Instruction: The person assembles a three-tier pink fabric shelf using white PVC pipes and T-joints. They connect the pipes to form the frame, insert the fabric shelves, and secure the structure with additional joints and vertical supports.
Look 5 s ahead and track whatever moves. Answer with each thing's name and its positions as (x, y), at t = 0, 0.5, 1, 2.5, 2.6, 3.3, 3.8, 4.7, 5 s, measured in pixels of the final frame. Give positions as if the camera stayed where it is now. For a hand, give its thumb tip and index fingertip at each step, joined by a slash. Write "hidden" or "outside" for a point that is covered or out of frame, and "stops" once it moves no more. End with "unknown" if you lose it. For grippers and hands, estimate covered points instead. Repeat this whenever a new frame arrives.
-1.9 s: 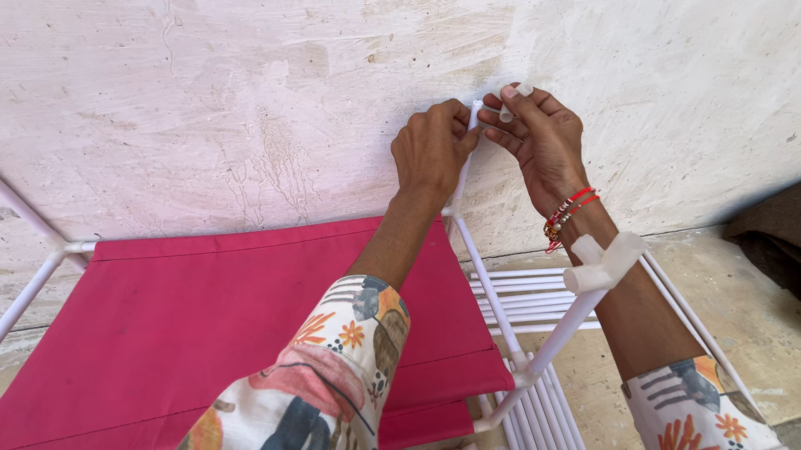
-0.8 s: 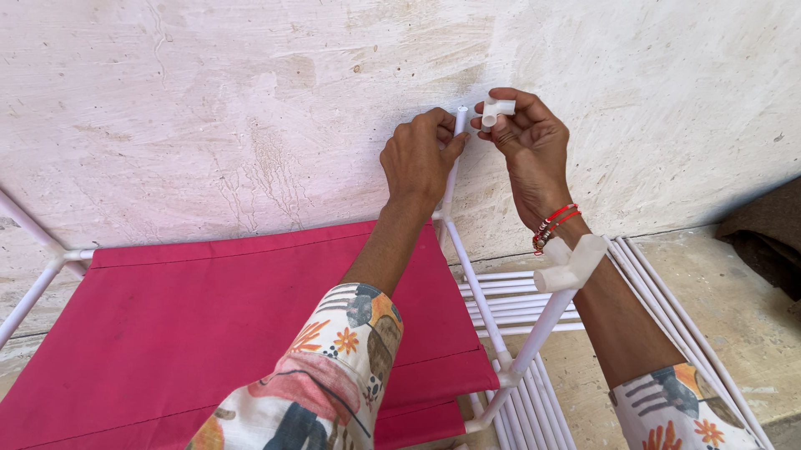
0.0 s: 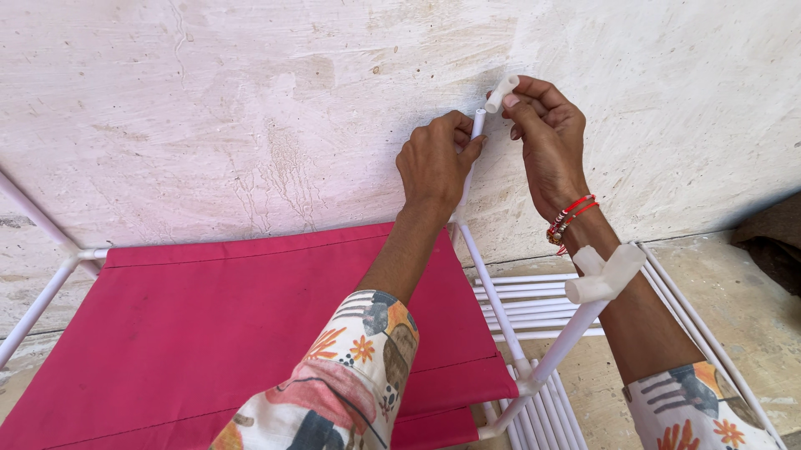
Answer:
white plastic pipe joint: (502, 93) (487, 90) (484, 98) (481, 104) (481, 103) (481, 99) (486, 101) (481, 115) (467, 125)
white plastic pipe joint: hidden hidden hidden hidden hidden hidden hidden (424, 206) (295, 208)
left hand: (481, 144)/(473, 135) (481, 145)/(472, 135) (484, 144)/(475, 136) (483, 143)/(475, 135) (484, 143)/(475, 137) (481, 142)/(472, 136) (485, 145)/(473, 141) (415, 163)/(444, 174) (274, 191)/(320, 158)
right hand: (506, 98)/(505, 84) (500, 85)/(516, 67) (492, 79)/(492, 69) (489, 87)/(488, 74) (488, 89)/(487, 75) (481, 114)/(482, 84) (485, 118)/(488, 87) (485, 138)/(482, 99) (380, 123)/(356, 69)

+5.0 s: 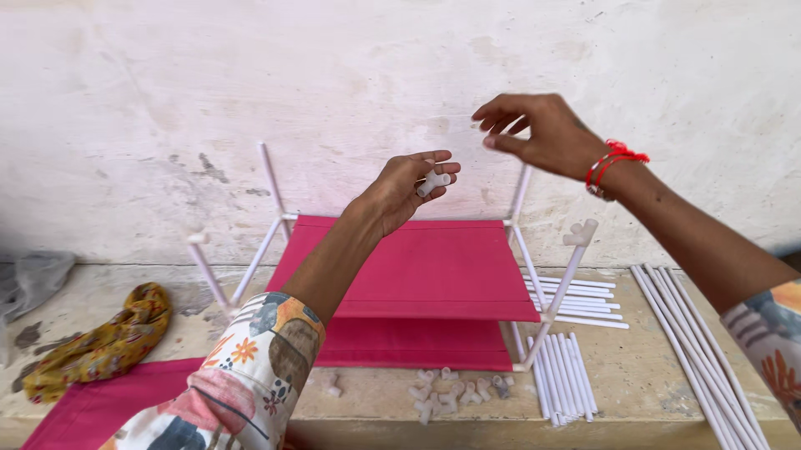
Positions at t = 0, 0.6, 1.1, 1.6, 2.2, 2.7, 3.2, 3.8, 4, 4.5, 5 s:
white plastic pipe joint: (433, 183) (274, 184) (277, 201) (270, 184) (274, 157) (259, 147) (252, 150) (244, 156) stops
left hand: (428, 172)/(446, 160) (248, 167)/(283, 209) (273, 234)/(270, 215) (152, 189)/(173, 184) (264, 168)/(250, 165) (253, 167)/(250, 162) (254, 168)/(254, 162) (256, 170)/(253, 162) (255, 168)/(251, 159) stops
right hand: (486, 142)/(477, 120) (258, 207)/(257, 180) (253, 205)/(275, 202) (245, 192)/(258, 188) (264, 151)/(273, 152) (246, 140)/(250, 136) (237, 142)/(242, 138) (233, 150)/(231, 142) (233, 149)/(232, 141) (243, 156)/(231, 145) (245, 153)/(231, 146)

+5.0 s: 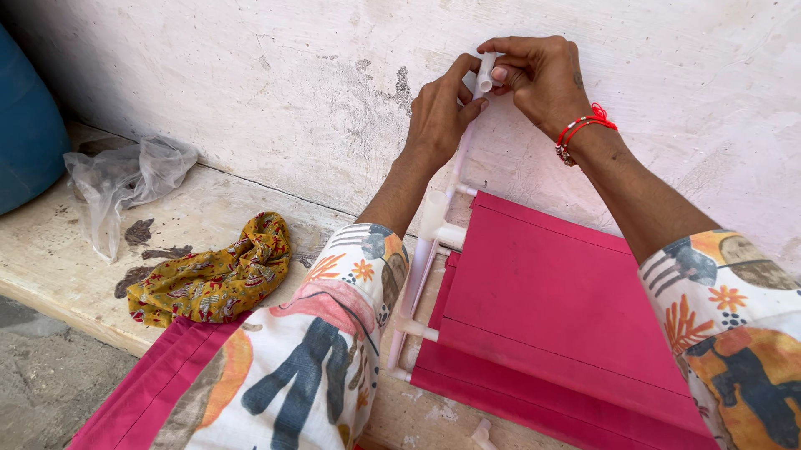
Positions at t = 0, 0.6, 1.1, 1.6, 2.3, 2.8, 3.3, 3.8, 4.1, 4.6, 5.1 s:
white plastic pipe joint: (486, 72) (485, 68) (490, 76) hidden hidden hidden hidden (624, 93) stops
left hand: (484, 105)/(479, 72) (481, 98)/(477, 70) (440, 101)/(429, 64) outside outside outside outside outside outside outside outside
right hand: (497, 67)/(482, 49) (477, 86)/(485, 43) (489, 101)/(496, 36) outside outside outside outside outside outside outside outside

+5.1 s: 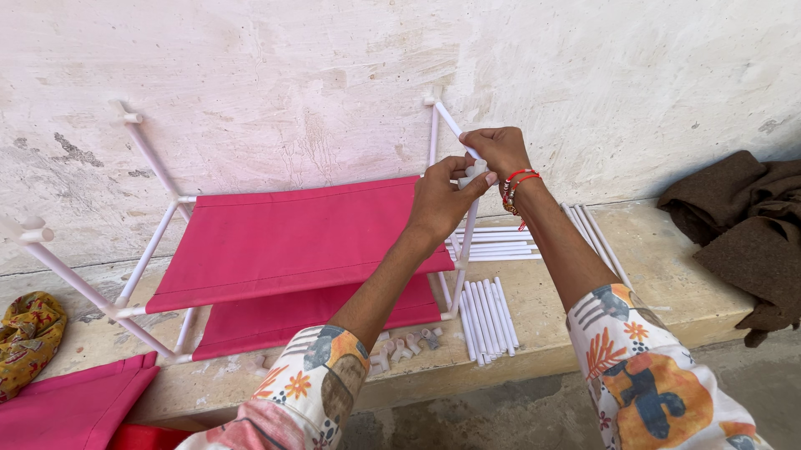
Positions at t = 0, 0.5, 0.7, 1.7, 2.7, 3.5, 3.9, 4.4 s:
left hand: (495, 177)/(471, 166) (494, 178)/(469, 167) (492, 183)/(470, 169) (489, 200)/(475, 177) (491, 207)/(478, 189) (496, 200)/(465, 159) (501, 207)/(474, 166) (493, 201)/(478, 174)

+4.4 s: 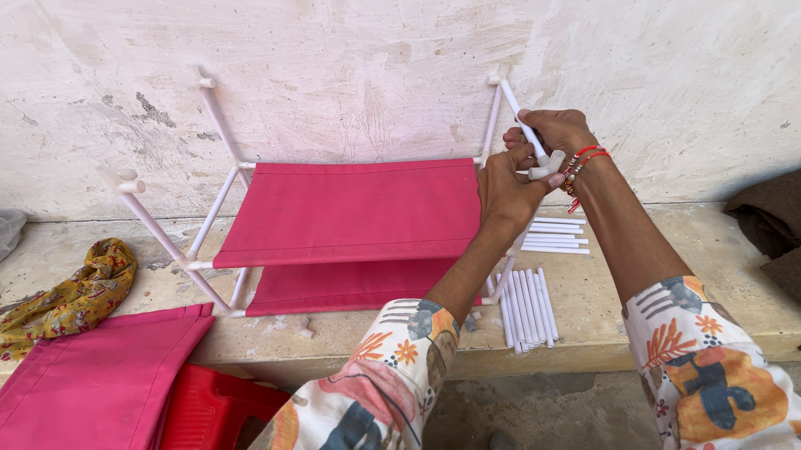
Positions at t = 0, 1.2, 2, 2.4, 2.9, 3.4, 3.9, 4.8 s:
short white PVC pipe: hidden hidden hidden hidden (542, 244) (562, 250) (716, 62) (244, 156)
left hand: (561, 181)/(546, 152) (560, 174)/(549, 132) (546, 171)/(539, 132) (482, 266)/(481, 247) (480, 350)/(484, 341) (413, 338)/(418, 329) (362, 327)/(371, 297) (70, 202)/(60, 177)
right hand: (525, 113)/(517, 126) (587, 133)/(547, 152) (552, 149)/(536, 154) (593, 208)/(582, 200) (545, 252)/(542, 248) (552, 243)/(555, 244) (702, 66)/(735, 61) (223, 143)/(230, 155)

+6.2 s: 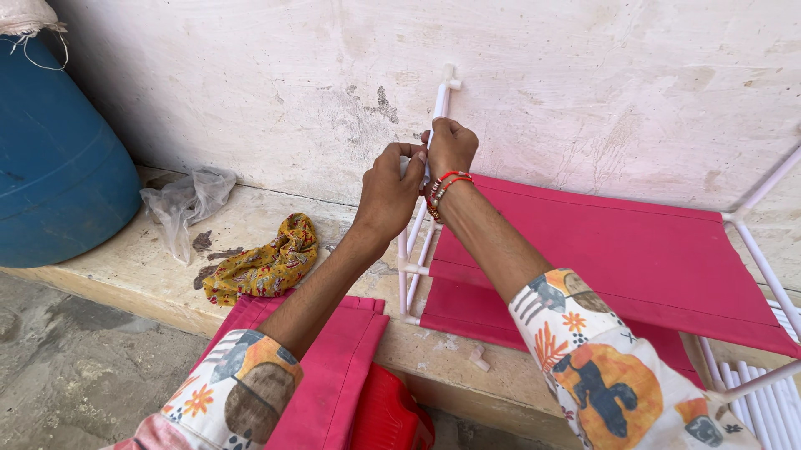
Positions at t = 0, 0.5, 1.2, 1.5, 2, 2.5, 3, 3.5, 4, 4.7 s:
short white PVC pipe: (436, 121) (427, 124) (405, 114) (413, 120) (418, 117) (419, 120) (419, 123) (421, 123) (425, 132) (425, 132)
pink fabric shelf with white pipe frame: (588, 265) (588, 265) (585, 273) (586, 276) (589, 274) (592, 274) (591, 275) (585, 283) (566, 285) (560, 265)
left hand: (421, 153)/(419, 159) (412, 153)/(409, 158) (389, 146)/(397, 168) (392, 151)/(402, 174) (383, 157)/(397, 169) (385, 159)/(396, 159) (390, 166)/(392, 161) (387, 162)/(390, 161) (401, 173)/(389, 156) (400, 190)/(381, 175)
right hand: (439, 119)/(426, 133) (432, 114)/(421, 122) (404, 101)/(400, 105) (411, 103)/(407, 107) (414, 102)/(412, 107) (415, 103)/(410, 109) (416, 107)/(411, 111) (419, 114)/(415, 125) (653, 215)/(655, 194) outside

